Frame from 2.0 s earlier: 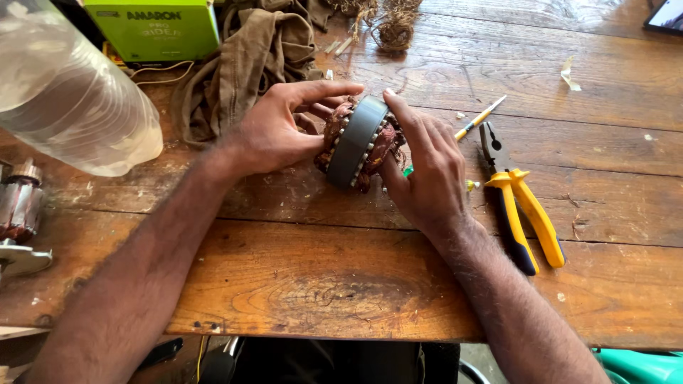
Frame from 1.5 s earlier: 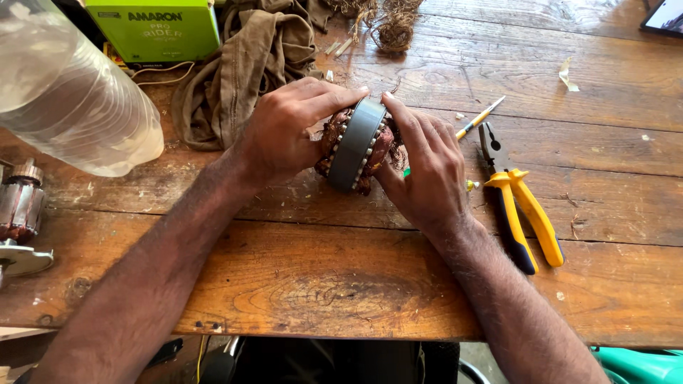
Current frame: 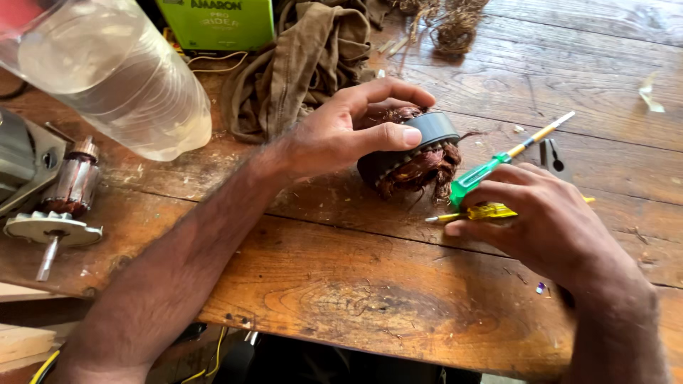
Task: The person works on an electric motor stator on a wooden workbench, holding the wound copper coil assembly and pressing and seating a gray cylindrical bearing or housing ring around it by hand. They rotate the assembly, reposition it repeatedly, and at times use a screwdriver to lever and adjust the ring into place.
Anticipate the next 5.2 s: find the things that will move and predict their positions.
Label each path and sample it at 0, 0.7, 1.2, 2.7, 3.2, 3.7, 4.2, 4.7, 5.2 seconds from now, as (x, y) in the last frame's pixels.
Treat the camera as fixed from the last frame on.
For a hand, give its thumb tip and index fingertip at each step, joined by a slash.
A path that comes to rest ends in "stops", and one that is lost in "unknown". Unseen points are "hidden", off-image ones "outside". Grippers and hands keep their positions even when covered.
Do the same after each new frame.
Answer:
small yellow tester screwdriver: (486, 212) (458, 212) (458, 217) (499, 203) (534, 204) stops
left hand: (412, 138)/(431, 101) (429, 143)/(435, 110) (433, 139)/(426, 109) (412, 155)/(415, 144) (403, 169)/(386, 179) (419, 165)/(400, 168) (425, 167)/(394, 174) (418, 160)/(393, 169) (412, 171)/(393, 178)
right hand: (450, 236)/(455, 212) (432, 207)/(443, 196) (432, 208)/(441, 201) (469, 212)/(467, 199) (411, 211)/(418, 188) (413, 194)/(426, 172) (416, 187)/(428, 160) (413, 186)/(422, 161) (418, 191)/(429, 168)

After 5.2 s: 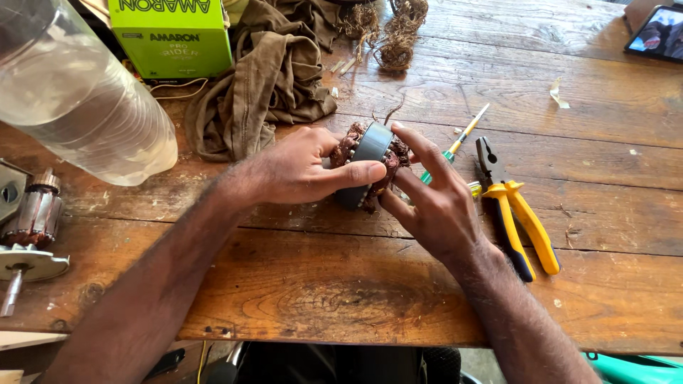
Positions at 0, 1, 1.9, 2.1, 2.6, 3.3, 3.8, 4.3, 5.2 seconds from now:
left hand: (371, 174)/(356, 184) (377, 165)/(369, 169) (386, 154)/(378, 165) (382, 158)/(375, 169) (341, 154)/(352, 123) (344, 151)/(363, 126) (339, 136)/(343, 127) (334, 133)/(353, 157) (379, 182)/(392, 154)
right hand: (381, 193)/(388, 172) (377, 192)/(395, 113) (374, 189)/(401, 115) (376, 183)/(401, 115) (388, 184)/(406, 124) (385, 182)/(403, 118) (381, 183)/(401, 121) (387, 185)/(408, 121) (549, 312)/(630, 310)

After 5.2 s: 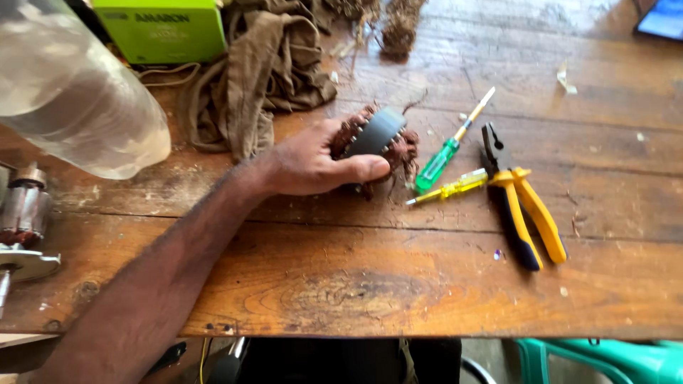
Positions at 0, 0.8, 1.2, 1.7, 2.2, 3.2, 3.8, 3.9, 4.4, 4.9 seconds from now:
left hand: (382, 171)/(394, 142) (374, 168)/(377, 155) (374, 171)/(377, 145) (375, 168)/(374, 148) (379, 174)/(380, 146) (378, 164)/(368, 156) stops
right hand: (556, 301)/(641, 300) (529, 352)/(597, 359) (516, 314)/(582, 316) (400, 180)/(415, 106) (384, 175)/(390, 107) (379, 174)/(393, 99) stops

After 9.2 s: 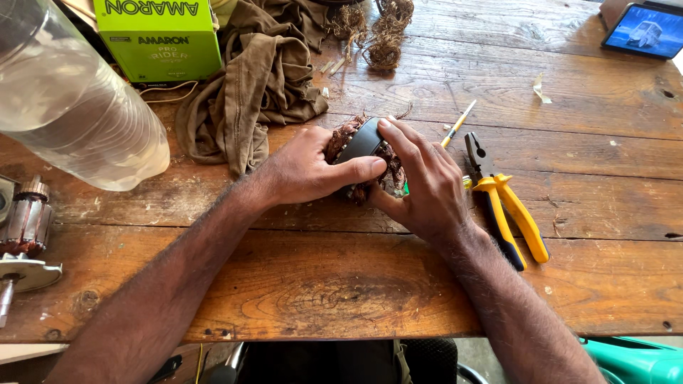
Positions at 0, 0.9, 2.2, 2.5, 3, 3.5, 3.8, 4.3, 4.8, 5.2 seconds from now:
green-handled screwdriver: (444, 143) (444, 143) (444, 143) (444, 143) (444, 143) (444, 143) (444, 143) (437, 149) (428, 143) (430, 136)
left hand: (376, 169)/(363, 170) (377, 166)/(372, 160) (377, 158)/(364, 165) (374, 158)/(367, 164) (377, 159)/(370, 162) (378, 157)/(370, 163) (373, 161)/(364, 168) (350, 170)/(356, 159) (363, 171)/(366, 163) (365, 167)/(369, 158)
right hand: (370, 182)/(388, 123) (375, 185)/(393, 100) (374, 180)/(390, 110) (370, 182)/(390, 115) (372, 181)/(388, 114) (366, 187)/(389, 113) (373, 180)/(388, 118) (405, 167)/(413, 163) (403, 165)/(412, 160) (383, 190)/(397, 186)

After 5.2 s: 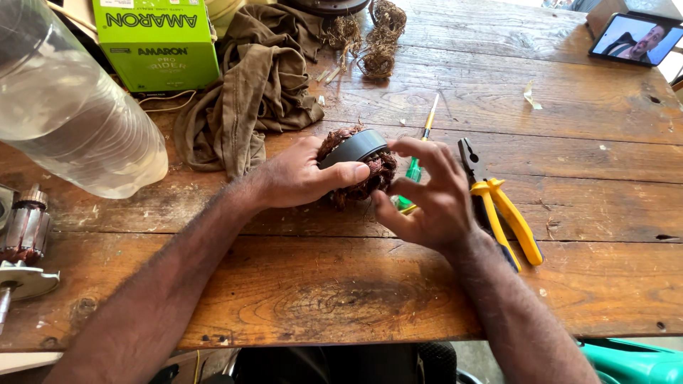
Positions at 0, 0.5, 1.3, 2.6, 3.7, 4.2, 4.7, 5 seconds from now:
motor stator with gray ring and copper windings: (355, 161) (356, 160) (357, 158) (357, 158) (358, 157) (358, 155) (348, 145) (354, 151)
left hand: (361, 173)/(365, 164) (362, 171)/(360, 162) (369, 164)/(358, 168) (372, 160)/(362, 165) (374, 158)/(366, 162) (369, 151)/(361, 165) (340, 119)/(352, 142) (358, 134)/(355, 154)
right hand: (379, 195)/(393, 191) (366, 199)/(368, 185) (362, 187)/(367, 166) (361, 205)/(360, 185) (366, 202)/(367, 190) (366, 200)/(365, 185) (360, 191)/(352, 168) (467, 143)/(460, 125)

